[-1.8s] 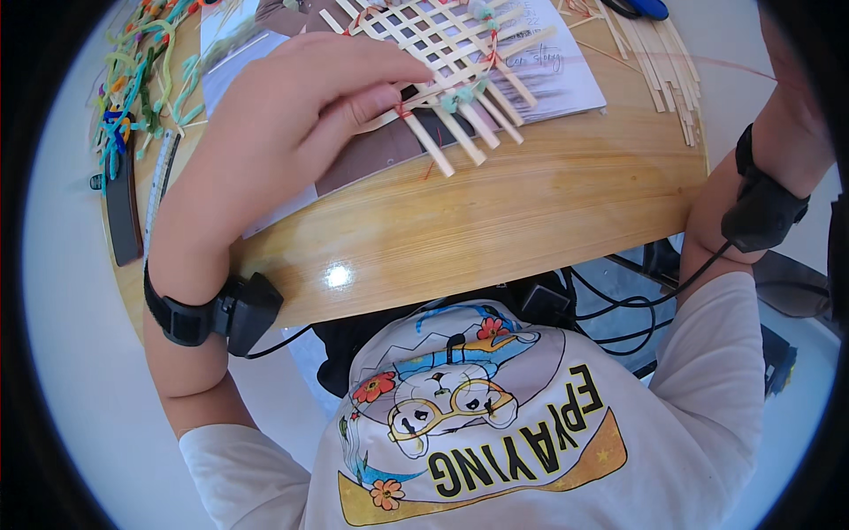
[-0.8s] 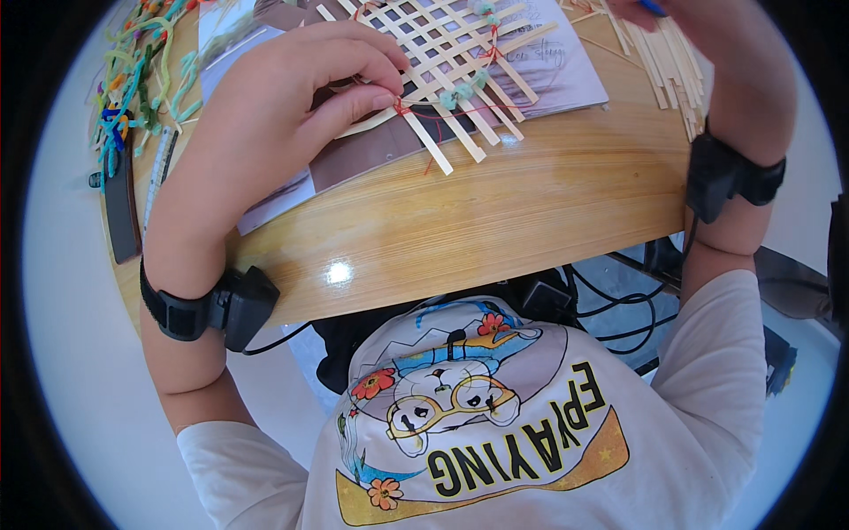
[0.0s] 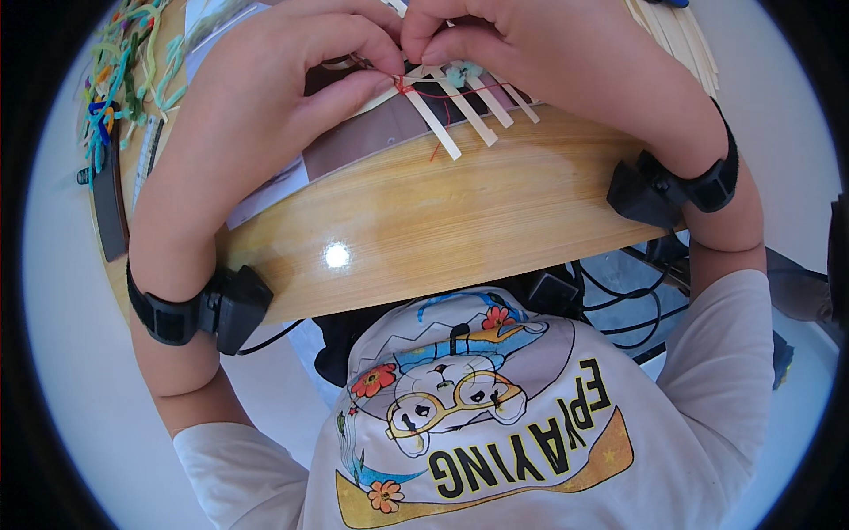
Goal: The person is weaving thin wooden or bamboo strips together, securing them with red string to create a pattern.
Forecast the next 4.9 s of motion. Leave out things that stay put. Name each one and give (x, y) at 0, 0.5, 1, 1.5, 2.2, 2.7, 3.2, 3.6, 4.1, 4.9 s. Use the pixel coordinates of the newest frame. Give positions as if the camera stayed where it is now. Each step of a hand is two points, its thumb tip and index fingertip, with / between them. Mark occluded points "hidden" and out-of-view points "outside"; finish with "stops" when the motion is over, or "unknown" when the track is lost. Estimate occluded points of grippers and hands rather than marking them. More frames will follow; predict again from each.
woven bamboo strip lattice: (419, 21) (424, 23) (422, 23) (426, 21) (424, 15) outside outside outside outside outside
long red string: (475, 90) (461, 97) (463, 96) (465, 97) (474, 82) outside outside outside outside (427, 88)
left hand: (366, 87)/(375, 68) (372, 86)/(377, 66) (366, 88)/(373, 64) (371, 88)/(377, 64) (365, 78)/(370, 58) (348, 19)/(345, 18) (346, 1)/outside (347, 13)/outside (355, 16)/outside (353, 35)/(350, 24)
right hand: (440, 64)/(428, 63) (441, 67)/(431, 66) (437, 73)/(433, 73) (446, 76)/(434, 70) (437, 38)/(420, 24) (596, 23)/(531, 2) outside/(418, 5) (451, 0)/outside (461, 17)/(429, 10) (459, 206)/(459, 207)

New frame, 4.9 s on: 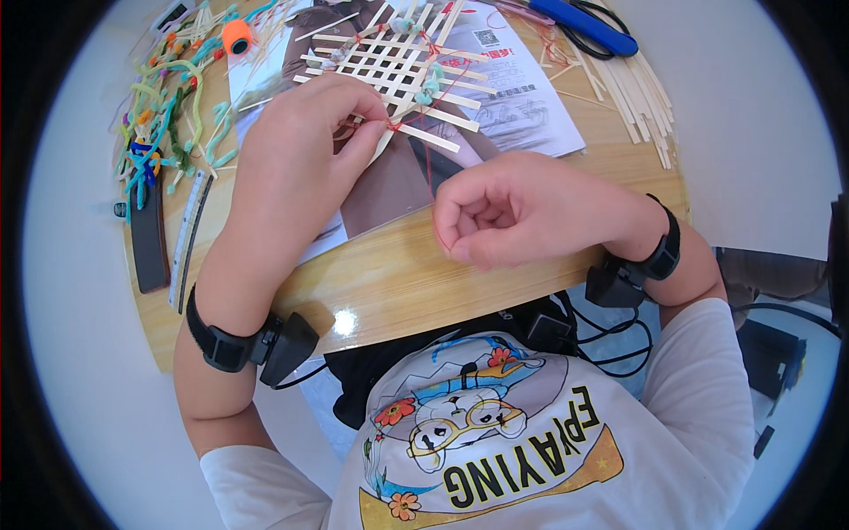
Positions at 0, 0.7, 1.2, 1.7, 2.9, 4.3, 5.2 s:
woven bamboo strip lattice: (385, 62) (397, 64) (389, 56) (383, 57) (405, 69) (399, 80) (382, 50)
long red string: (430, 170) (482, 96) (480, 81) (474, 74) (446, 159) (438, 175) (427, 142)
left hand: (372, 126)/(369, 117) (381, 136)/(384, 125) (376, 127)/(377, 115) (370, 126)/(377, 112) (378, 137)/(383, 128) (391, 137)/(385, 127) (383, 118)/(378, 110)
right hand: (458, 257)/(458, 258) (512, 35)/(481, 61) (572, 25)/(551, 36) (535, 59)/(508, 38) (486, 80)/(490, 87) (507, 57)/(502, 46) (424, 179)/(422, 205)

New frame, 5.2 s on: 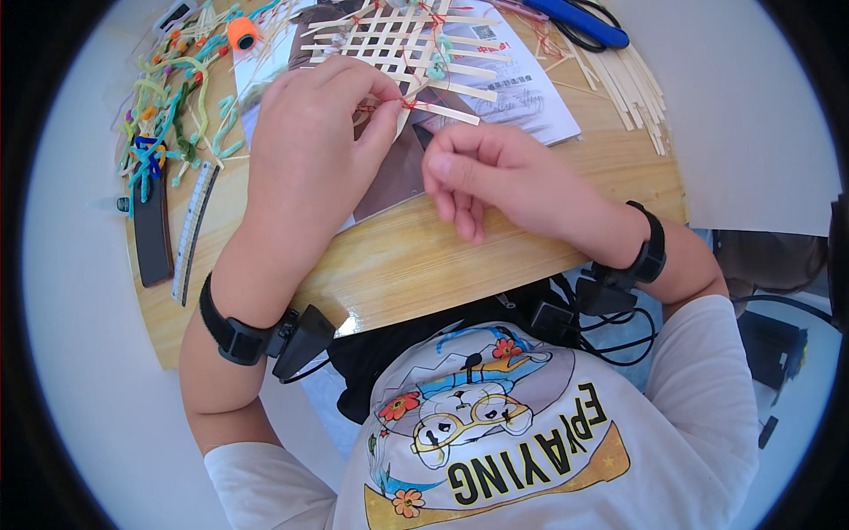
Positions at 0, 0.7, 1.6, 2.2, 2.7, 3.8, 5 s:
woven bamboo strip lattice: (387, 42) (388, 69) (389, 73) (362, 39) (377, 17) (411, 47) (388, 38)
long red string: (432, 127) (432, 227) (433, 223) (436, 214) (436, 214) (437, 216) (492, 166)
left hand: (389, 106)/(384, 99) (388, 123)/(381, 119) (379, 123)/(379, 116) (387, 94)/(379, 83) (377, 95)/(399, 53) (393, 116)/(398, 70) (368, 100)/(393, 72)
right hand: (429, 163)/(428, 189) (463, 364)/(482, 345) (496, 292)/(482, 261) (409, 77)/(398, 104) (428, 73)/(414, 97) (417, 108)/(402, 120) (506, 68)/(498, 55)

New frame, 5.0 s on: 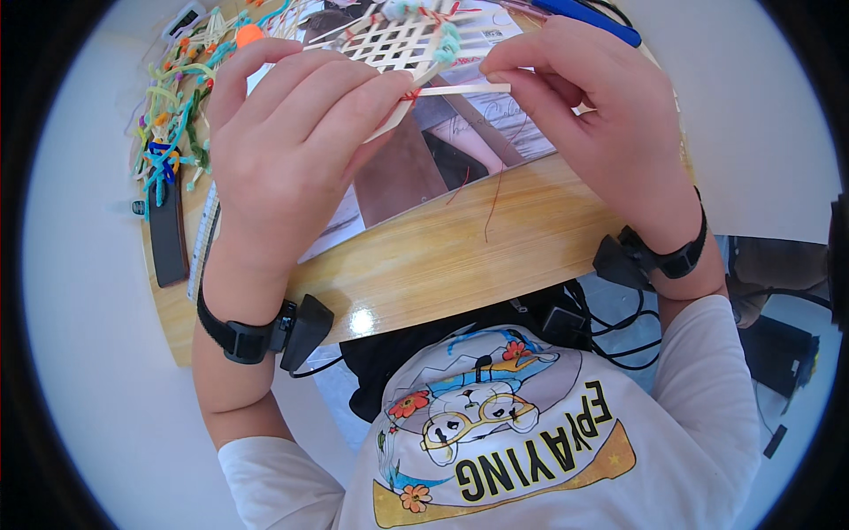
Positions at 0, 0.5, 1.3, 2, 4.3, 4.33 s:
woven bamboo strip lattice: (393, 45) (433, 93) (397, 57) (413, 55) (459, 124) (458, 125)
long red string: (500, 172) (500, 186) (489, 88) (451, 196) (447, 118) (447, 120)
left hand: (376, 107)/(398, 80) (432, 153)/(440, 134) (390, 109)/(392, 80) (382, 117)/(403, 87) (456, 180)/(443, 170) (455, 176)/(441, 169)
right hand: (512, 73)/(503, 59) (477, 92)/(478, 87) (474, 160)/(460, 143) (503, 294)/(484, 279) (403, 25)/(384, 54) (402, 27)/(384, 55)

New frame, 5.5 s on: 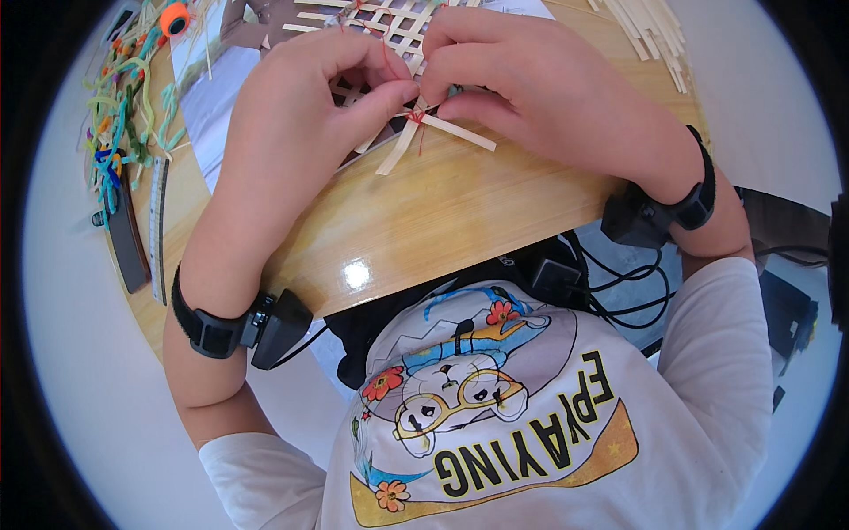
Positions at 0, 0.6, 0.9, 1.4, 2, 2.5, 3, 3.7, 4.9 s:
woven bamboo strip lattice: (395, 37) (384, 33) (384, 33) (368, 47) (371, 38) (373, 36) (362, 36) outside outside
long red string: (387, 53) (395, 62) (393, 65) (398, 56) (403, 68) (410, 81) (406, 80) outside (400, 1)
left hand: (401, 92)/(389, 79) (381, 79)/(375, 65) (378, 78)/(373, 65) (364, 68)/(358, 42) (396, 116)/(387, 105) (397, 116)/(394, 98) (398, 112)/(396, 95) (325, 89)/(339, 53) (331, 90)/(328, 50)
right hand: (445, 113)/(433, 96) (446, 109)/(426, 99) (435, 115)/(418, 104) (430, 114)/(420, 104) (429, 96)/(420, 88) (438, 106)/(433, 91) (429, 85)/(419, 64) outside (466, 21)/(457, 2)

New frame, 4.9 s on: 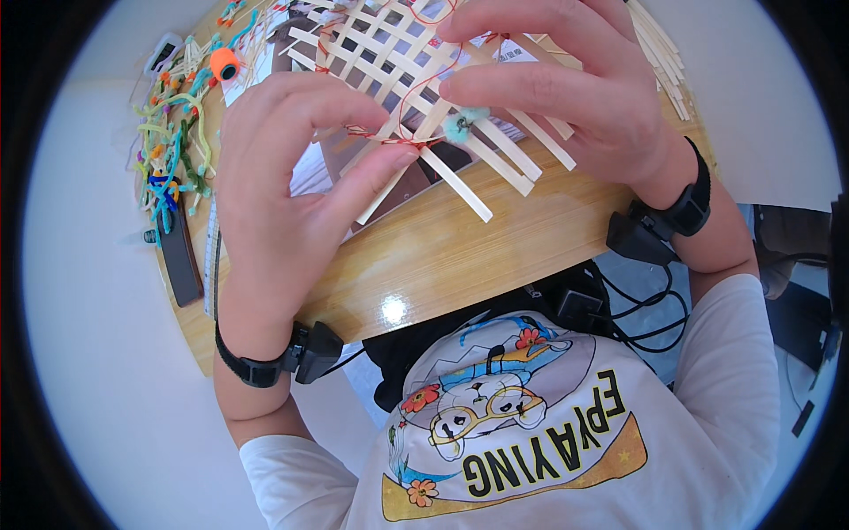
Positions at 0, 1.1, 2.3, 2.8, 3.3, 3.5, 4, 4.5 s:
woven bamboo strip lattice: (395, 61) (389, 54) (355, 39) (354, 37) (363, 45) (371, 45) stops
long red string: (427, 74) (386, 30) (426, 152) (428, 153) (428, 157) (430, 159) (428, 162) (431, 139)
left hand: (378, 149)/(374, 119) (388, 131)/(383, 120) (381, 116)/(374, 97) (377, 114)/(369, 98) (381, 118)/(375, 101) (386, 119)/(380, 103) stops
right hand: (481, 89)/(472, 76) outside (404, 101)/(396, 76) (409, 97)/(399, 84) (507, 46)/(455, 69) (466, 70)/(424, 88) (546, 40)/(486, 54) (487, 114)/(455, 73)

